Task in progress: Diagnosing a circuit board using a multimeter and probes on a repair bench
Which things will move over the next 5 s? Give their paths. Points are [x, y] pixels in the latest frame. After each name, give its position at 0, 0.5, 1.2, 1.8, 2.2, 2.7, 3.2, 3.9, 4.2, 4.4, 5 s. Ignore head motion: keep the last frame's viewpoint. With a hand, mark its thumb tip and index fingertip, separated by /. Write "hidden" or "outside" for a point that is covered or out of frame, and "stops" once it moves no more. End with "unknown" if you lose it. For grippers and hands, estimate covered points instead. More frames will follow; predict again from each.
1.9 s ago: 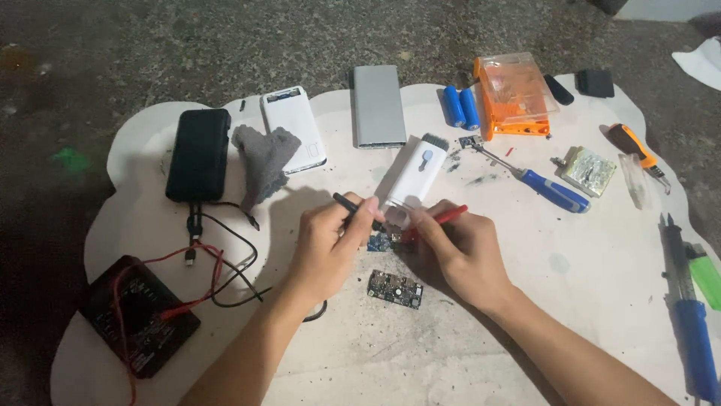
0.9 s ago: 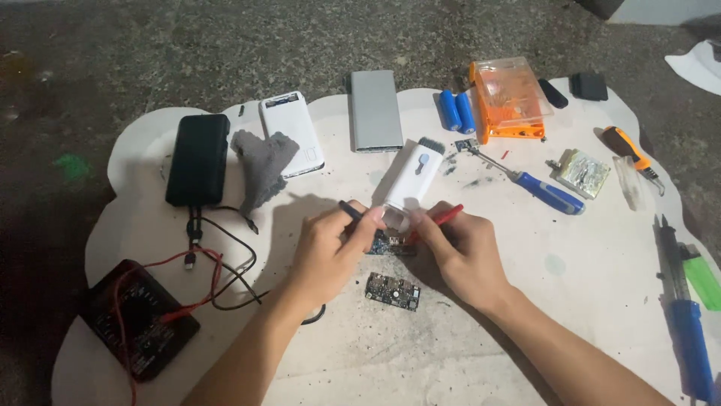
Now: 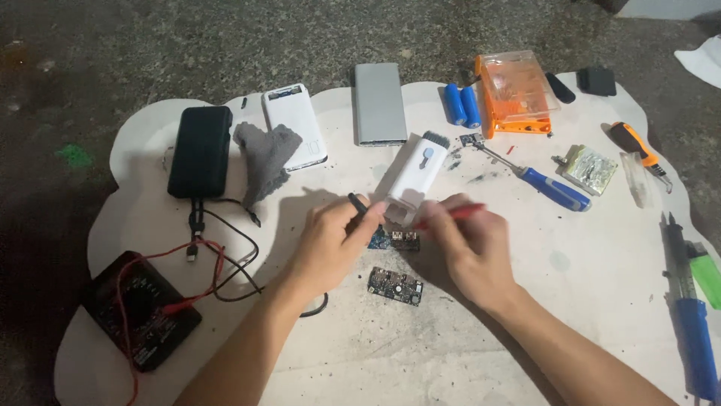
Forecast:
red multimeter probe: [454, 214] [453, 213] [448, 214] [435, 220] [447, 216] [436, 217] [441, 218] [447, 214] [447, 215] [436, 218] [455, 219]
right hand: [426, 207]/[420, 229] [425, 207]/[419, 229] [426, 208]/[421, 227] [413, 221]/[415, 238] [419, 211]/[417, 227] [413, 217]/[416, 240] [415, 216]/[414, 232] [420, 210]/[417, 225] [421, 210]/[419, 228] [410, 223]/[411, 240] [423, 210]/[418, 227]

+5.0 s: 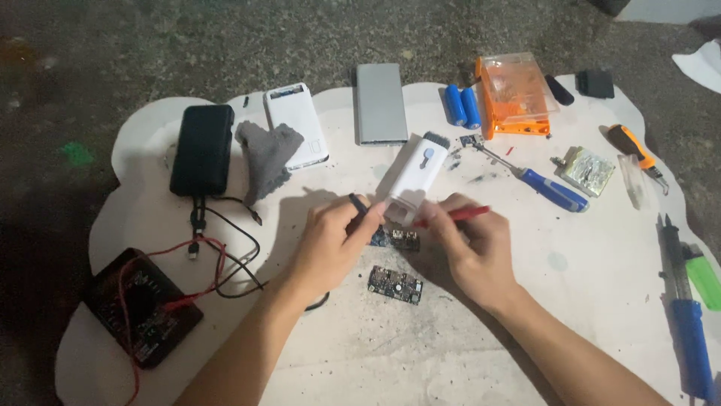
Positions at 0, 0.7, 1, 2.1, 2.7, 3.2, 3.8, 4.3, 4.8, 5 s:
red multimeter probe: [455, 217] [453, 215] [454, 214] [440, 212] [440, 213] [449, 210] [451, 210] [451, 214] [446, 216] [445, 216]
left hand: [384, 200]/[373, 227] [381, 200]/[374, 228] [384, 207]/[374, 234] [374, 192]/[379, 213] [379, 201]/[375, 225] [378, 201]/[373, 228] [379, 202]/[369, 230] [380, 200]/[377, 226] [391, 207]/[384, 227] [389, 205]/[385, 227]

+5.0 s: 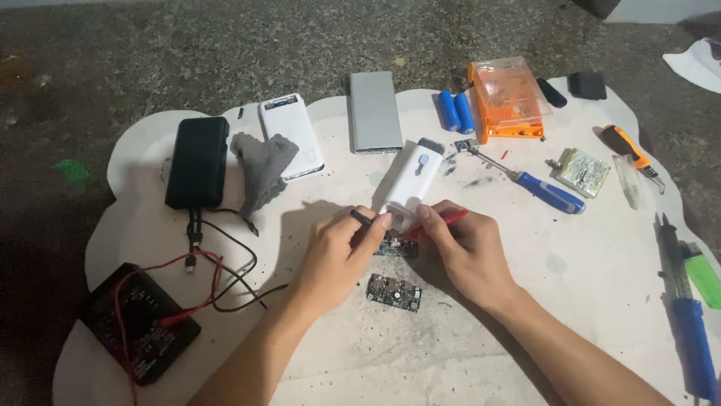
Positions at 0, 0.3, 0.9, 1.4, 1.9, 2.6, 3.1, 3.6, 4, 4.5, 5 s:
black multimeter probe: [366, 222] [368, 221] [369, 229] [368, 234] [373, 240] [372, 238] [374, 241] [356, 227] [361, 227] stops
red multimeter probe: [442, 223] [441, 217] [439, 228] [436, 238] [437, 239] [434, 248] [432, 249] [446, 233] [434, 233] stops
left hand: [385, 215]/[382, 237] [387, 220]/[384, 244] [389, 228]/[378, 256] [390, 230]/[379, 262] [392, 238]/[381, 262] [395, 233]/[382, 255] [397, 237]/[381, 261] [381, 222]/[370, 253] [381, 226]/[367, 260] [379, 223]/[371, 260] [382, 222]/[374, 258]
right hand: [422, 209]/[414, 231] [420, 205]/[409, 227] [417, 212]/[407, 239] [419, 226]/[415, 252] [415, 227]/[414, 252] [406, 238]/[415, 260] [405, 242]/[416, 268] [422, 219]/[427, 248] [410, 227]/[415, 252] [417, 216]/[415, 242] [411, 222]/[414, 249]

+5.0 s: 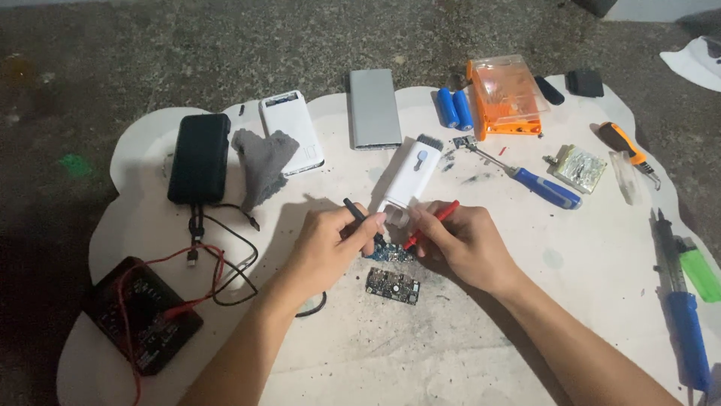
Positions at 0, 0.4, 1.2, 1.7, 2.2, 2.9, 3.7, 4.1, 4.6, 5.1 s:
black multimeter probe: [362, 220] [366, 222] [363, 222] [362, 225] [362, 222] [364, 224] [363, 222] [384, 238] [385, 230] [384, 221]
red multimeter probe: [433, 223] [428, 225] [430, 228] [434, 230] [434, 240] [436, 235] [436, 224] [435, 222] [442, 214] [445, 209]
blue circuit board with USB ports: [389, 253] [393, 256] [391, 256] [392, 255] [392, 255] [392, 255] [392, 255] [400, 255] [400, 243] [398, 235]
left hand: [381, 216]/[373, 251] [384, 218]/[379, 242] [381, 220]/[380, 241] [381, 223]/[379, 247] [380, 225]/[377, 247] [381, 224]/[377, 245] [384, 220]/[384, 243] [408, 242]/[399, 252] [403, 231]/[400, 238] [403, 224]/[397, 228]
right hand: [410, 216]/[412, 243] [401, 221]/[406, 250] [409, 228]/[410, 254] [408, 225]/[411, 252] [405, 244]/[423, 262] [406, 235]/[416, 258] [406, 220]/[409, 240] [409, 217]/[411, 238] [418, 208]/[415, 226] [424, 198]/[422, 217]

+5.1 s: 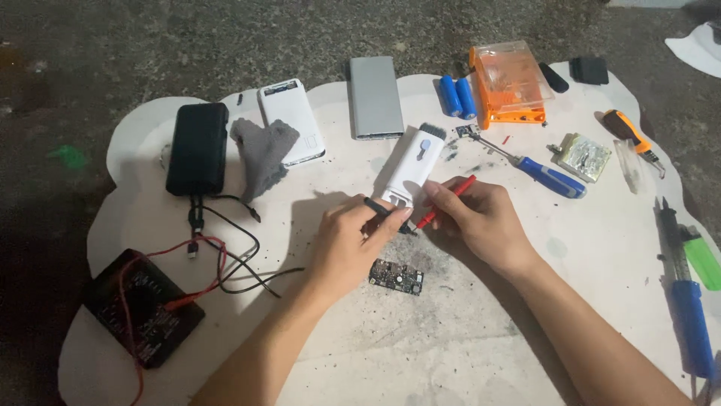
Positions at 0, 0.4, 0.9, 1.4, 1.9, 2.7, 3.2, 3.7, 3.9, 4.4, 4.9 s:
black multimeter probe: [385, 213] [380, 209] [374, 200] [374, 196] [373, 193] [375, 194] [380, 198] [370, 213] [370, 214] [363, 208] [364, 211]
left hand: [404, 216]/[398, 220] [398, 203]/[388, 227] [391, 194]/[385, 224] [394, 190]/[388, 224] [396, 190]/[387, 223] [397, 188]/[389, 223] [399, 197]/[390, 227] [390, 213]/[386, 234] [390, 215]/[382, 235] [383, 208]/[377, 227] [382, 209]/[378, 224]
right hand: [425, 189]/[423, 209] [428, 185]/[424, 206] [424, 189]/[420, 208] [428, 178]/[428, 199] [430, 173]/[430, 197] [438, 174]/[438, 205] [436, 178]/[437, 205] [427, 190]/[429, 209] [426, 196]/[427, 212] stops

